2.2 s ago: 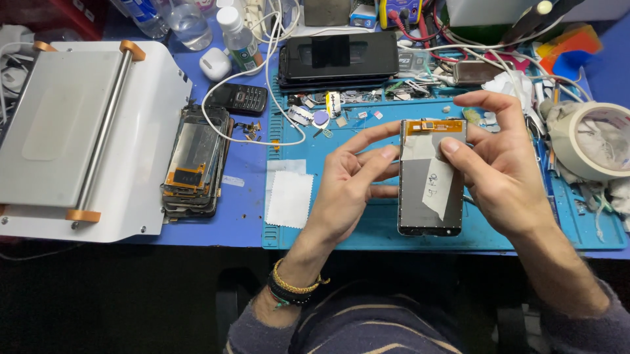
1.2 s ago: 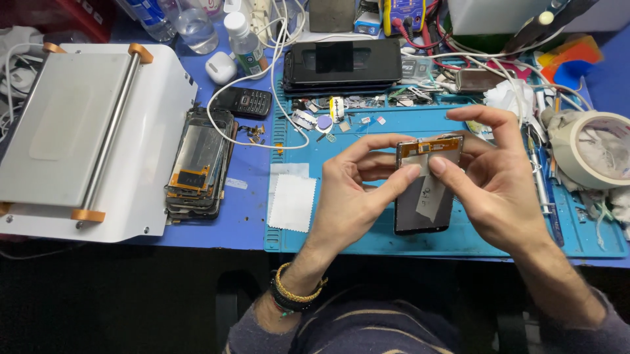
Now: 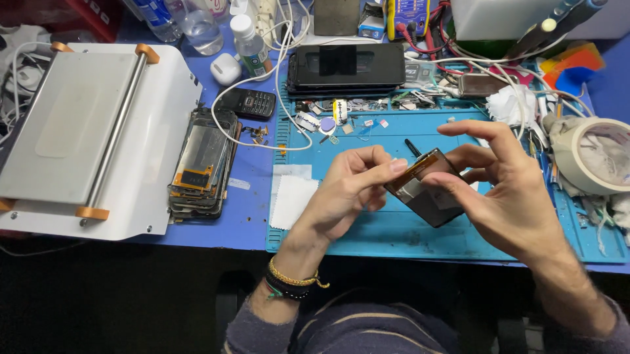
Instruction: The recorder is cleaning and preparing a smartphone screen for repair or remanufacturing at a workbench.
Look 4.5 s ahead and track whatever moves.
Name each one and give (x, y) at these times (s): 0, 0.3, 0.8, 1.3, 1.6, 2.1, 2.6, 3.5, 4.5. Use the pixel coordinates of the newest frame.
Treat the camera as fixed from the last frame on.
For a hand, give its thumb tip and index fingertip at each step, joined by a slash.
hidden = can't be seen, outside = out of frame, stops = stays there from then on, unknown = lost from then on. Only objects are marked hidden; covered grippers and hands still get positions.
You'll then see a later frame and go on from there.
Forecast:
phone screen panel with tape and orange flex cable: (430, 188) (436, 191) (440, 191) (440, 191) (442, 187) (447, 184) stops
left hand: (397, 164)/(385, 181) (398, 166)/(386, 183) (390, 167)/(399, 177) (405, 169)/(400, 178) (405, 170)/(402, 180) (398, 162)/(403, 175) (397, 162)/(407, 174) (424, 182)/(413, 187) (405, 174)/(407, 184)
right hand: (433, 182)/(448, 129) (441, 178)/(450, 138) (444, 176)/(452, 147) (444, 177)/(451, 149) (447, 170)/(453, 152) (454, 162)/(460, 143) (455, 157)/(460, 145) (449, 163)/(452, 147) (451, 158)/(456, 141)

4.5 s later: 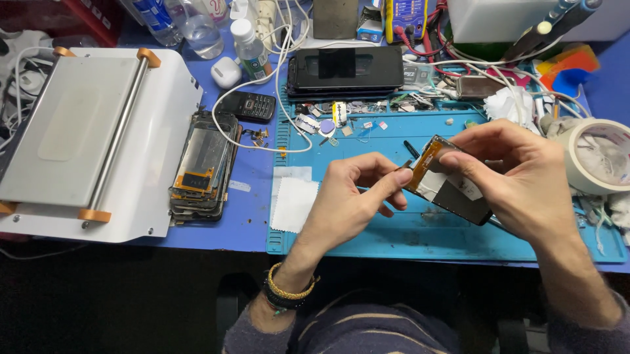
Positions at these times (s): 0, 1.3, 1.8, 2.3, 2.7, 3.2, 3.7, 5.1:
phone screen panel with tape and orange flex cable: (450, 182) (461, 190) (433, 193) (440, 173) (419, 191) (400, 199) (411, 216) (411, 216)
left hand: (405, 174)/(407, 183) (389, 168)/(393, 148) (397, 162)/(391, 178) (381, 165)/(371, 176) (379, 199)/(364, 192) (323, 183)/(306, 161) (349, 196)/(354, 185) (300, 124)/(302, 116)
right hand: (450, 158)/(455, 141) (458, 165)/(459, 148) (467, 166)/(466, 155) (483, 164)/(489, 161) (465, 192)/(470, 179) (430, 241)/(421, 231) (452, 241)/(451, 217) (588, 190)/(591, 188)

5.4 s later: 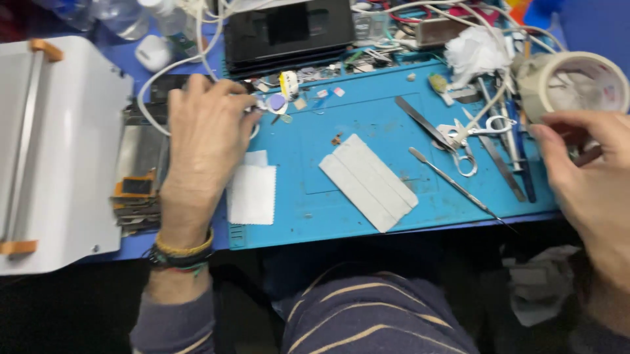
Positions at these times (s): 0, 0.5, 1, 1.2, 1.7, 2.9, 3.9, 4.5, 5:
phone screen panel with tape and orange flex cable: (368, 183) (368, 183) (368, 183) (368, 183) (368, 172) (346, 192) (350, 200) (351, 201) (348, 195)
small white cleaning pad: hidden hidden hidden hidden hidden (404, 189) (361, 222) (358, 189) (354, 193)
left hand: (262, 117)/(259, 100) (341, 173)/(341, 154) (338, 184)/(336, 158) (372, 220)/(378, 191) (391, 242)/(413, 194) (372, 237)/(359, 226) (357, 244)/(358, 249) (355, 250)/(357, 256) (358, 241)/(356, 241)
right hand: (540, 129)/(552, 125) (467, 148)/(466, 133) (456, 149)/(448, 126) (469, 146)/(461, 124) (472, 154)/(480, 148) (418, 198)/(413, 186) (382, 234)/(361, 225) (379, 214)/(360, 206) (387, 210)/(362, 192)

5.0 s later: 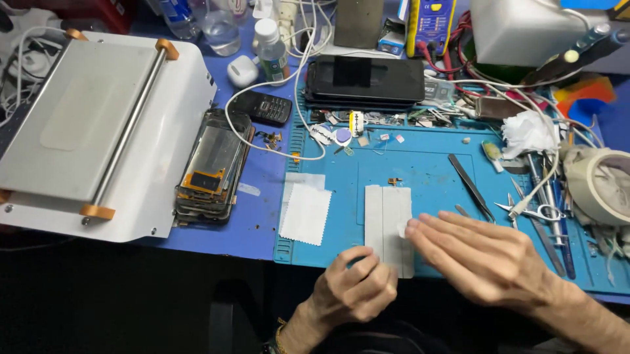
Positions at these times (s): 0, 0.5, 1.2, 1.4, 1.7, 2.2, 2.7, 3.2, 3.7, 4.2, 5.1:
small white cleaning pad: (405, 229) (397, 212) (391, 215) (394, 219) (394, 225) (394, 233) (393, 240) (396, 246) (398, 238) (397, 235) (424, 218)
left hand: (392, 279)/(390, 278) (393, 260)/(401, 240) (392, 260)/(397, 239) (392, 259)/(398, 238) (394, 260)/(396, 244) (390, 268)/(387, 267) (392, 275)/(385, 276) (392, 272)/(383, 278) (389, 279)/(383, 282) (388, 281)/(382, 289) (382, 255)/(392, 232)
right hand: (434, 252)/(414, 230) (426, 242)/(402, 211) (420, 246)/(396, 216) (425, 249)/(402, 220) (423, 253)/(401, 224) (425, 270)/(404, 244) (419, 263)/(403, 240) (423, 277)/(396, 247) (423, 267)/(396, 246) (421, 265)/(394, 244) (445, 241)/(433, 217)

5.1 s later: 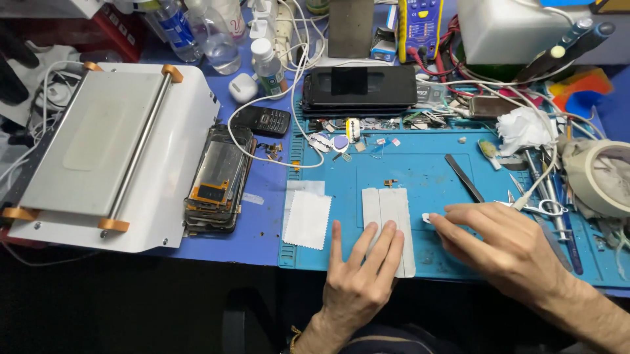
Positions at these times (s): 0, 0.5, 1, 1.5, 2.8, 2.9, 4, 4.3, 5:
small white cleaning pad: (427, 218) (419, 221) (387, 242) (392, 236) (421, 225) (436, 221) (412, 225) (404, 227) (387, 230)
left hand: (389, 256)/(397, 233) (390, 263)/(402, 237) (396, 265)/(393, 262) (391, 266)/(389, 269) (391, 264)/(392, 268) (389, 253)/(393, 247) (392, 260)/(400, 238) (393, 261)/(400, 241) (392, 260)/(395, 252)
right hand: (450, 240)/(436, 217) (448, 249)/(428, 224) (423, 260)/(400, 238) (422, 268)/(400, 244) (449, 239)/(428, 222) (459, 237)/(437, 220) (435, 248)/(420, 225) (426, 253)/(401, 227) (411, 236)/(394, 221)

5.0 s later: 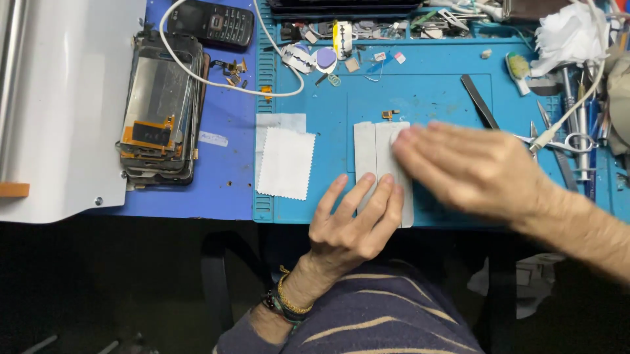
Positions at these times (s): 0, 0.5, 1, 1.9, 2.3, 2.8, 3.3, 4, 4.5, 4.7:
small white cleaning pad: (387, 163) (373, 166) (373, 145) (355, 147) (367, 137) hidden hidden (372, 180) (369, 229) (374, 225)
left hand: (390, 198)/(395, 188) (392, 207)/(394, 198) (393, 212)/(392, 206) (389, 208)/(391, 199) (391, 227)/(397, 228) (402, 250)/(344, 154) (395, 245)/(342, 151) (388, 230)/(348, 154) (392, 240)/(349, 153) (391, 241)/(352, 153)
right hand: (416, 169)/(396, 151) (406, 175)/(383, 157) (395, 172)/(372, 153) (387, 171)/(363, 143) (396, 176)/(371, 147) (397, 205)/(369, 175) (395, 206)/(368, 185) (392, 222)/(371, 202) (399, 243)/(381, 226) (403, 238)/(387, 223)

